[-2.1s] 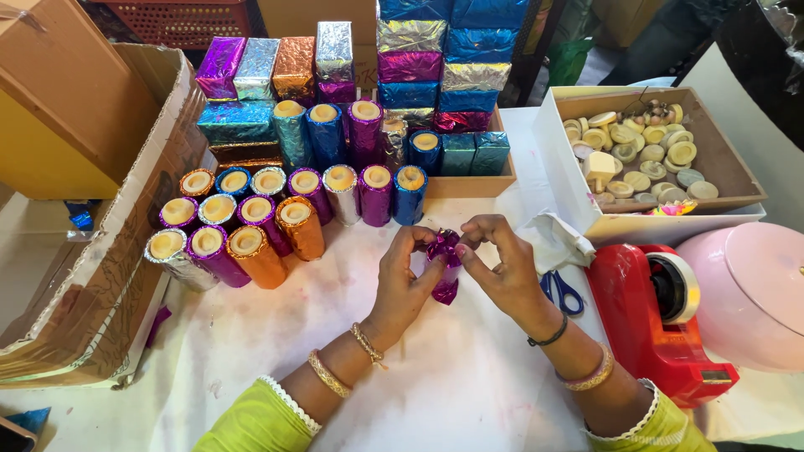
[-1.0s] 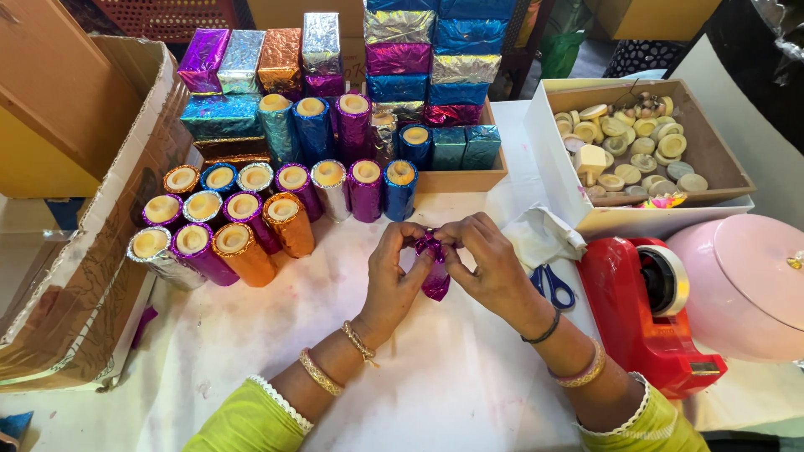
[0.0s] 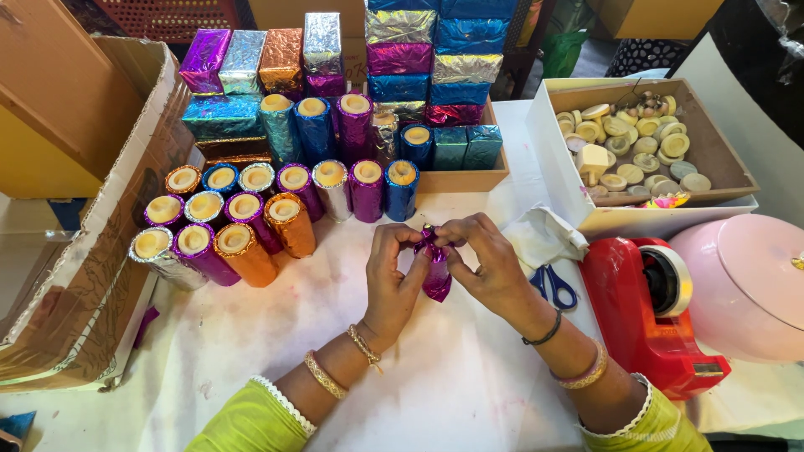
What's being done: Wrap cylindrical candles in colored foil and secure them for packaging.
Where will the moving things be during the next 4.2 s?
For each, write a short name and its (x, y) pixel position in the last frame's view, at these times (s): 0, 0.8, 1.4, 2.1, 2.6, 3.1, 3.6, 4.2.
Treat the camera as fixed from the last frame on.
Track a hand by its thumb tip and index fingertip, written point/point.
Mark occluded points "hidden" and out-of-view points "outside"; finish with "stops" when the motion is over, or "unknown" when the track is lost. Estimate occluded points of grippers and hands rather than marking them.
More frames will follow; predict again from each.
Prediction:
left hand: (424, 251)/(416, 239) (422, 251)/(420, 241) (435, 262)/(434, 245) (448, 272)/(445, 249) stops
right hand: (448, 252)/(445, 228) (447, 258)/(435, 237) (449, 254)/(447, 224) (455, 250)/(455, 222) (457, 248)/(463, 236) (455, 255)/(457, 237) (451, 257)/(450, 240) (450, 257)/(446, 243)

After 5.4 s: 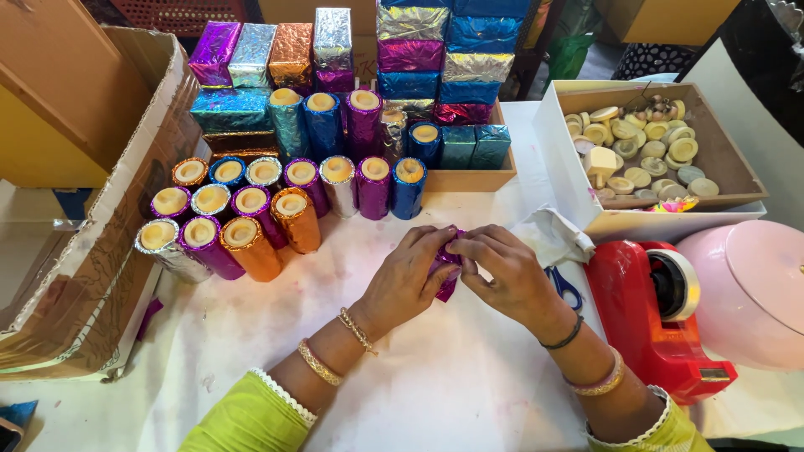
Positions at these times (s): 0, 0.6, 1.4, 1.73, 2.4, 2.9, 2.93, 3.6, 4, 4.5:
left hand: (454, 271)/(450, 229) (447, 259)/(445, 227) (443, 259)/(432, 237) (446, 264)/(440, 239) (444, 263)/(447, 237) (444, 262)/(446, 241) stops
right hand: (462, 261)/(456, 247) (472, 246)/(472, 230) (467, 246)/(459, 231) (467, 247)/(457, 231) (466, 251)/(452, 234) (478, 246)/(481, 227) (484, 244)/(487, 227) (763, 347)/(769, 348) (728, 347)/(719, 343) (710, 348)/(706, 347)

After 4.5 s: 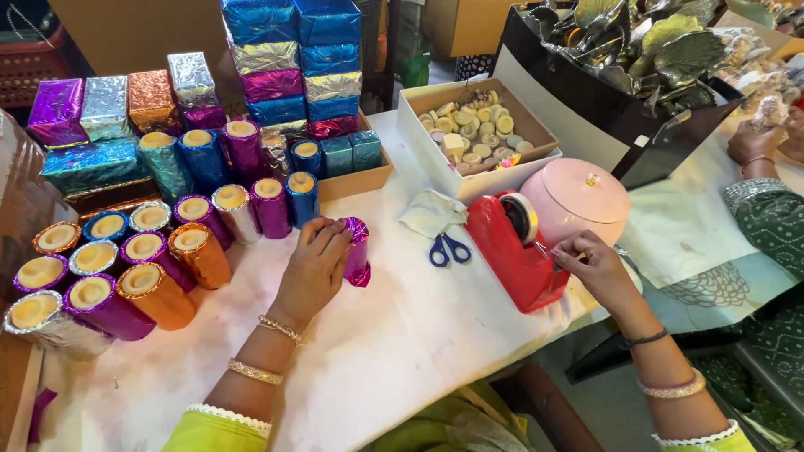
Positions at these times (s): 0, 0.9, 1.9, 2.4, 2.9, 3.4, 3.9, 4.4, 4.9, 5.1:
purple foil-wrapped cylindrical candle: (357, 250) (356, 251) (356, 250) (354, 252) (354, 255) (354, 253) (355, 251) (353, 250) (342, 231) (357, 237)
left hand: (346, 251)/(350, 232) (350, 251)/(352, 233) (349, 252)/(351, 235) (345, 256)/(350, 242) (356, 253)/(343, 234) (358, 252)/(344, 225) (356, 251)/(346, 234) (368, 256)/(348, 220) (307, 229)/(310, 214) (324, 234)/(337, 229)
right hand: (558, 254)/(556, 255) (582, 255)/(581, 256) (476, 279)/(478, 275) (354, 227)/(360, 224) (353, 234)/(360, 223) (356, 236)/(363, 221) (366, 241)/(362, 223) (372, 230)/(371, 218) (372, 236)/(362, 202) (360, 261)/(349, 215)

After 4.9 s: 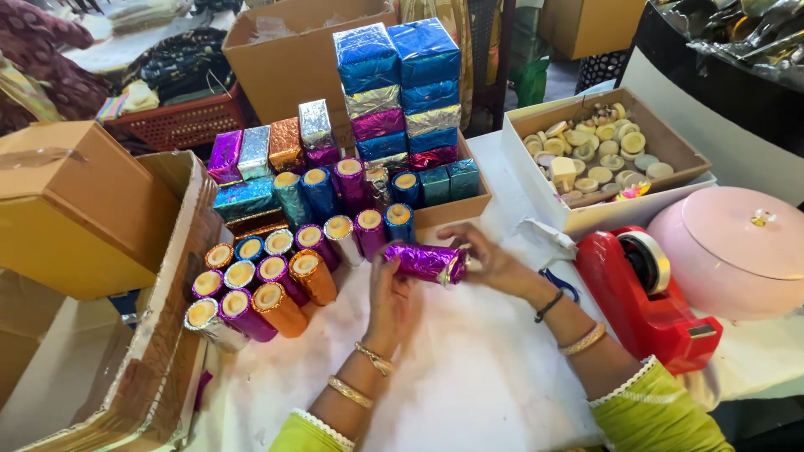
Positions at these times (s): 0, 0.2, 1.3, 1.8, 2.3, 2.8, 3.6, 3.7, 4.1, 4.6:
purple foil-wrapped cylindrical candle: (425, 262) (439, 269) (444, 277) stops
left hand: (393, 258)/(397, 244) (410, 262)/(424, 257) (432, 274)/(424, 249) (432, 276)/(425, 253) (435, 275)/(428, 270) (441, 289)/(441, 274) stops
right hand: (453, 269)/(445, 235) (438, 296)/(430, 249) (446, 289)/(446, 256) (444, 267)/(449, 260) (450, 275)/(447, 250) (445, 265)/(446, 250) (444, 265)/(445, 261) (444, 266)/(446, 261) (447, 258)/(450, 250) (446, 259)/(453, 255)

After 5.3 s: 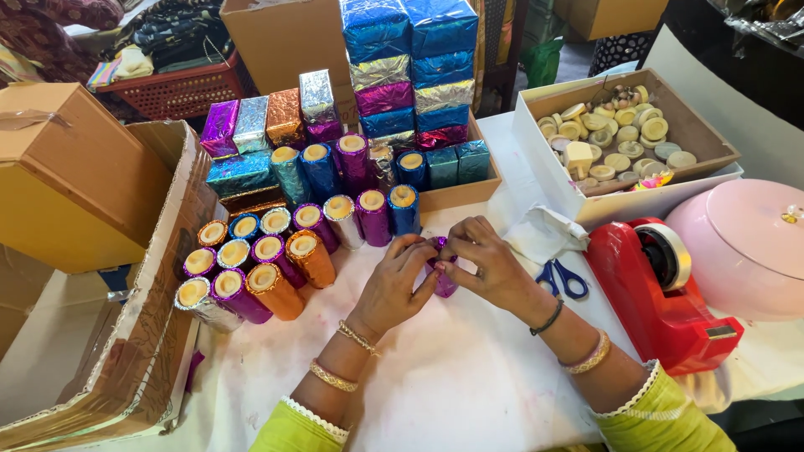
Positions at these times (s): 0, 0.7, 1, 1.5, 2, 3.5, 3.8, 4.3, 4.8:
right hand: (442, 271)/(448, 259) (446, 263)/(450, 251) (443, 266)/(449, 253) (442, 268)/(449, 255) (442, 268)/(450, 255) (439, 266)/(443, 245) (439, 277)/(436, 236) (453, 240)/(446, 232) (437, 247)/(437, 239)

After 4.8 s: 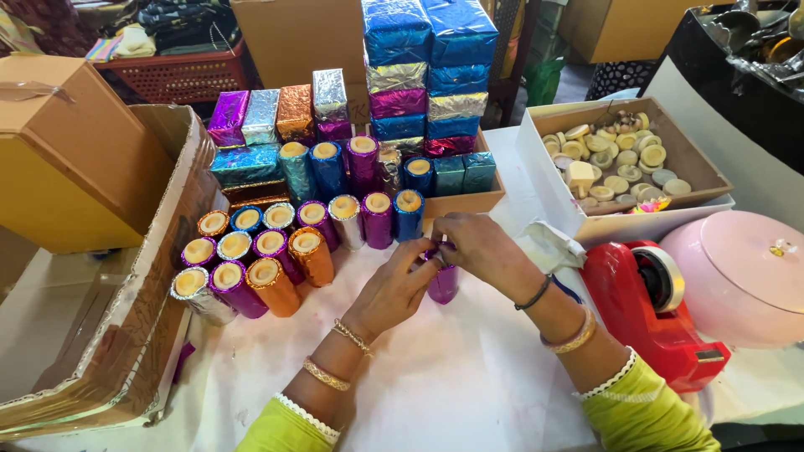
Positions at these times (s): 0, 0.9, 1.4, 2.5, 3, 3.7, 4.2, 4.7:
left hand: (428, 277)/(438, 262) (430, 278)/(443, 261) (443, 287)/(449, 254) (444, 290)/(449, 248) (444, 291)/(445, 252) (442, 289)/(443, 246) (439, 286)/(440, 245) (441, 286)/(441, 251)
right hand: (441, 250)/(441, 242) (454, 254)/(452, 248) (452, 255)/(462, 256) (451, 253)/(453, 248) (452, 249)/(451, 235) (448, 265)/(453, 249) (449, 262)/(451, 245) (462, 246)/(458, 229)

